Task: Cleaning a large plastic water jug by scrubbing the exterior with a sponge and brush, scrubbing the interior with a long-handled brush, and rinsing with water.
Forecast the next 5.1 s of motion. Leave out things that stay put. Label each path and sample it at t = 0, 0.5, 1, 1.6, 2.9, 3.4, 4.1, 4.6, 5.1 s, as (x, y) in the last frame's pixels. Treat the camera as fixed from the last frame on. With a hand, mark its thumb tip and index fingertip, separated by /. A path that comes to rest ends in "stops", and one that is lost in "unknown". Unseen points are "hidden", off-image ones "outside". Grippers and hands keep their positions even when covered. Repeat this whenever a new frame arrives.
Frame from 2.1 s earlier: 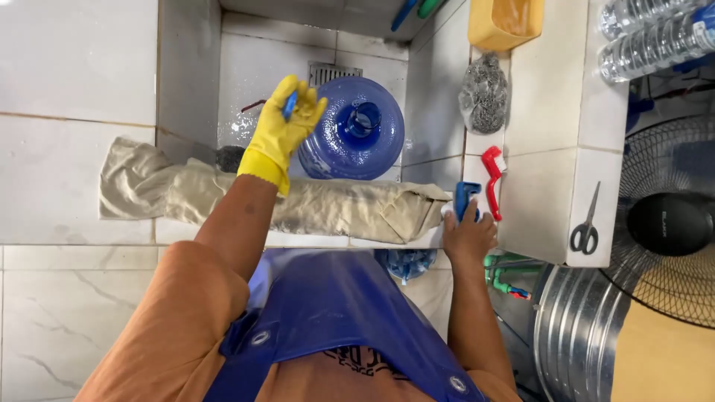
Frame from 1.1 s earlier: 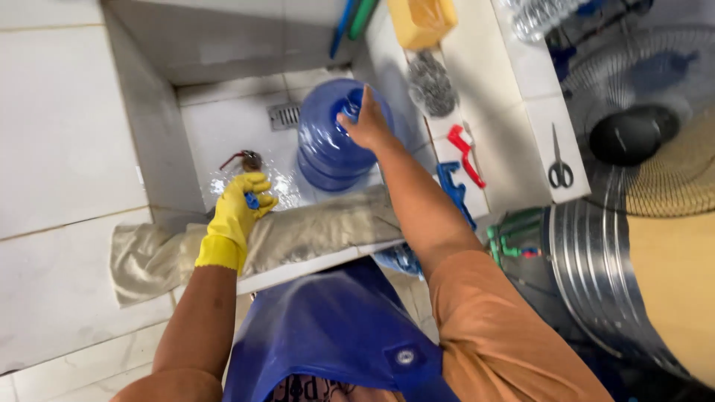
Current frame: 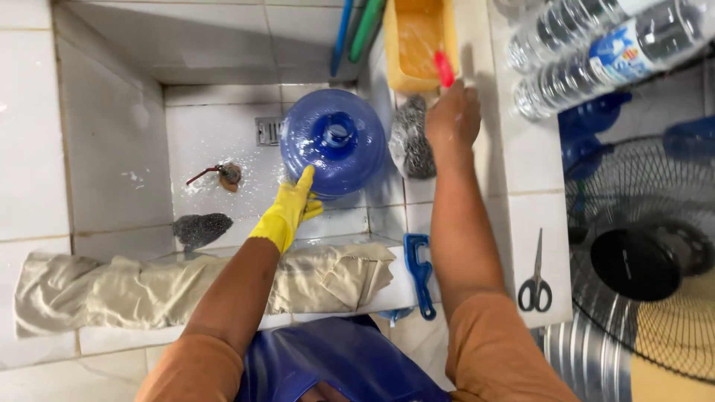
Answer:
small blue bottle cap: hidden (218, 191) (221, 153) (133, 121) hidden (181, 221) (173, 148) (164, 69) (186, 74)
red scrub brush: (445, 71) (431, 56) (201, 183) (142, 119) (122, 251) (123, 247) (134, 107) (166, 68) (130, 68)
left hand: (312, 163)/(297, 176) (178, 166)/(230, 164) (194, 130)/(229, 118) (83, 90)/(119, 77) (126, 207)/(173, 187) (145, 200)/(183, 185) (147, 54)/(181, 53) (99, 27)/(182, 29) (149, 31)/(184, 27)
right hand: (443, 93)/(452, 93) (457, 64)/(450, 67) (230, 195)/(234, 181) outside (148, 265)/(151, 240) (152, 259)/(156, 249) (171, 132)/(176, 104) (196, 99)/(199, 63) (163, 98)/(173, 75)

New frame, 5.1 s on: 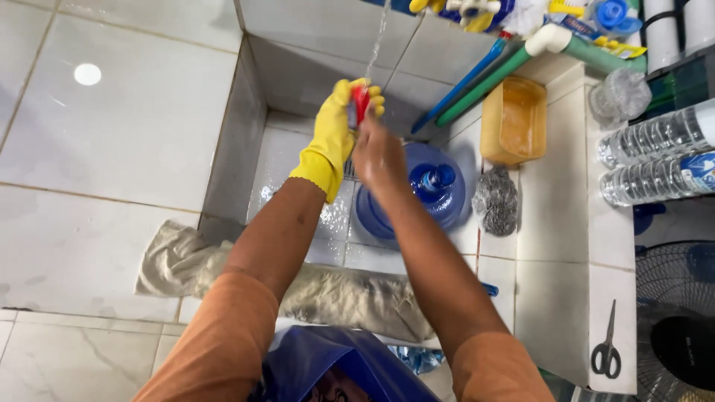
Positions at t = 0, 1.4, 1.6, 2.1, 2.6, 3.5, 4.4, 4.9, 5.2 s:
small blue bottle cap: (353, 112) (349, 124) (347, 125) (331, 134) (311, 177) (287, 177) stops
red scrub brush: (361, 104) (364, 117) (373, 130) (358, 137) (307, 173) (288, 196) (301, 194) (301, 194) (295, 187)
left hand: (345, 78)/(364, 80) (355, 98)/(359, 96) (347, 97)/(352, 89) (328, 106)/(336, 96) (293, 145)/(319, 143) (265, 153)/(302, 153) (264, 165)/(322, 164) (278, 150)/(305, 162) (295, 159)/(292, 174)
right hand: (364, 127)/(364, 113) (380, 107)/(405, 81) (447, 10)/outside (439, 28)/(504, 25) (311, 198)/(310, 182) (302, 217)/(298, 196) (318, 220)/(314, 220) (310, 215)/(309, 200) (306, 211)/(306, 186)

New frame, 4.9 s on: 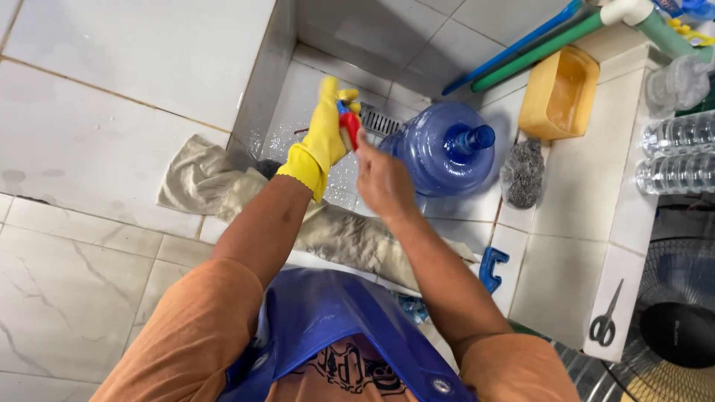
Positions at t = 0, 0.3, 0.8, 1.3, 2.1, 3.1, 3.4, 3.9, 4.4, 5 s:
small blue bottle cap: (342, 109) (338, 109) (333, 109) (337, 110) (344, 112) (327, 97) (333, 110) (344, 110) (334, 107) (341, 124)
red scrub brush: (351, 127) (345, 119) (349, 117) (338, 102) (358, 100) (340, 145) (369, 116) (356, 107) (350, 105) (345, 145)
left hand: (329, 77)/(355, 96) (346, 90)/(340, 106) (326, 91)/(333, 98) (318, 69)/(338, 104) (326, 83)/(353, 86) (315, 57)/(340, 81) (339, 83)/(357, 72) (333, 104)/(359, 72) (302, 83)/(347, 79) (331, 100)/(358, 106)
right hand: (359, 150)/(357, 136) (354, 146)/(356, 120) (356, 146)/(358, 117) (347, 132)/(349, 101) (365, 127)/(362, 103) (359, 163)/(351, 143) (382, 147)/(380, 125) (366, 137)/(362, 114) (362, 129)/(359, 107) (352, 177)/(343, 155)

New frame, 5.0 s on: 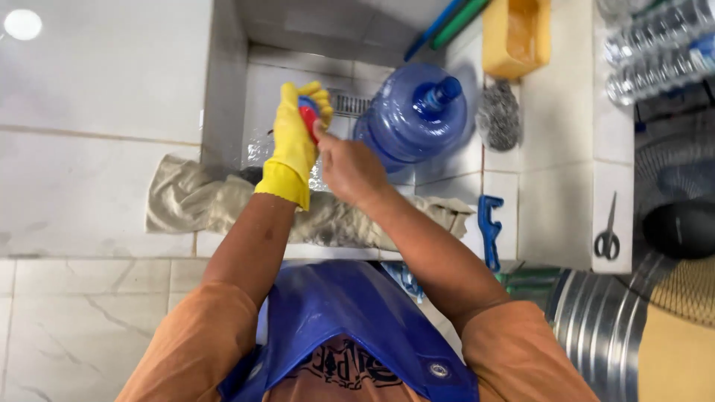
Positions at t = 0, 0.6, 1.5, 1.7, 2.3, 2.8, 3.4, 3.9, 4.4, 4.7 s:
small blue bottle cap: (306, 106) (300, 150) (303, 76) (296, 39) outside (288, 48) (274, 37) (296, 62) (285, 54) (296, 50)
red scrub brush: (309, 122) (526, 165) hidden hidden (507, 181) stops
left hand: (290, 83)/(319, 84) (292, 135)/(311, 131) (292, 51)/(302, 45) (275, 8)/outside outside (263, 6)/(286, 13) (286, 4)/(275, 13) (267, 50)/(281, 48) (275, 26)/(287, 17) (322, 61)/(274, 4)
right hand: (323, 152)/(311, 134) (514, 181)/(522, 183) outside outside (316, 33)/(312, 26) (293, 37)/(294, 28) (271, 39)/(268, 49) (302, 51)/(303, 58) (318, 39)/(319, 45) (327, 40)/(319, 46)

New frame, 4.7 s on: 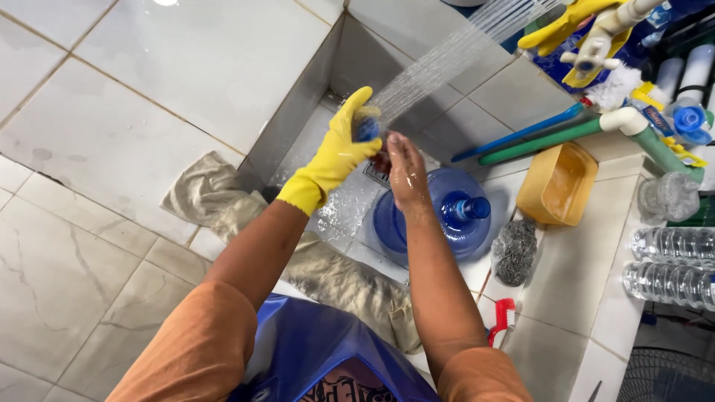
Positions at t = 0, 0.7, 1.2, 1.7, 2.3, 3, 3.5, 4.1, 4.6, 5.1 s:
large blue water jug: (440, 216) (440, 216) (440, 216) (440, 216) (440, 216) (440, 216) (440, 216) (440, 216) (433, 208) (404, 215)
small blue bottle cap: (366, 128) (351, 144) (360, 114) (365, 154) (385, 199) (423, 158) outside hidden hidden hidden
white tap handle: (589, 63) (589, 63) (597, 47) (593, 53) (593, 53) (593, 53) (593, 53) (593, 53) hidden hidden
left hand: (383, 146)/(366, 89) (344, 118)/(364, 129) (376, 116)/(371, 93) (353, 127)/(378, 142) (320, 168)/(316, 179) (307, 196)/(296, 189) (304, 189)/(295, 187) (300, 189)/(286, 193) (312, 195)/(306, 185) (409, 210)/(396, 227)
right hand: (395, 133)/(387, 132) (353, 147)/(365, 145) (590, 39)/(606, 47) (373, 167)/(373, 151) (396, 202)/(396, 203) (416, 175)/(416, 173) (465, 7)/(465, 3) outside (458, 198)/(484, 191) (381, 236)/(410, 216)

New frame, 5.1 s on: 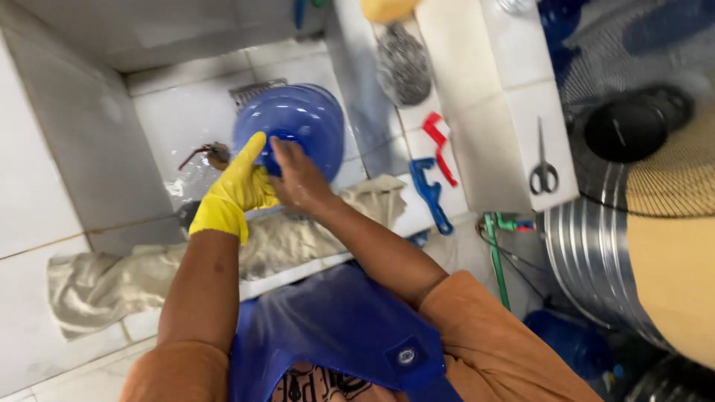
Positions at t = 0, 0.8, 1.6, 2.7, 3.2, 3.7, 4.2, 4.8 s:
black-handled scissors: (543, 168) (542, 177) (322, 214) (329, 191) (527, 151) (536, 160) stops
light blue plastic neck seal: (294, 182) (294, 182) (294, 182) (294, 182) (294, 182) (294, 177) (332, 218) (379, 268)
left hand: (264, 139)/(280, 159) (287, 176)/(297, 179) (285, 164)/(298, 179) (290, 161)/(304, 181) (293, 168)/(302, 189) (277, 157)/(299, 177) (282, 155)/(306, 177) (300, 166)/(303, 179)
right hand: (271, 182)/(274, 141) (536, 183)/(547, 173) (325, 230)/(317, 204) (325, 199)/(326, 175) (510, 161)/(532, 142) (291, 177)/(302, 181) (308, 206)/(312, 202) (401, 256)/(404, 267)

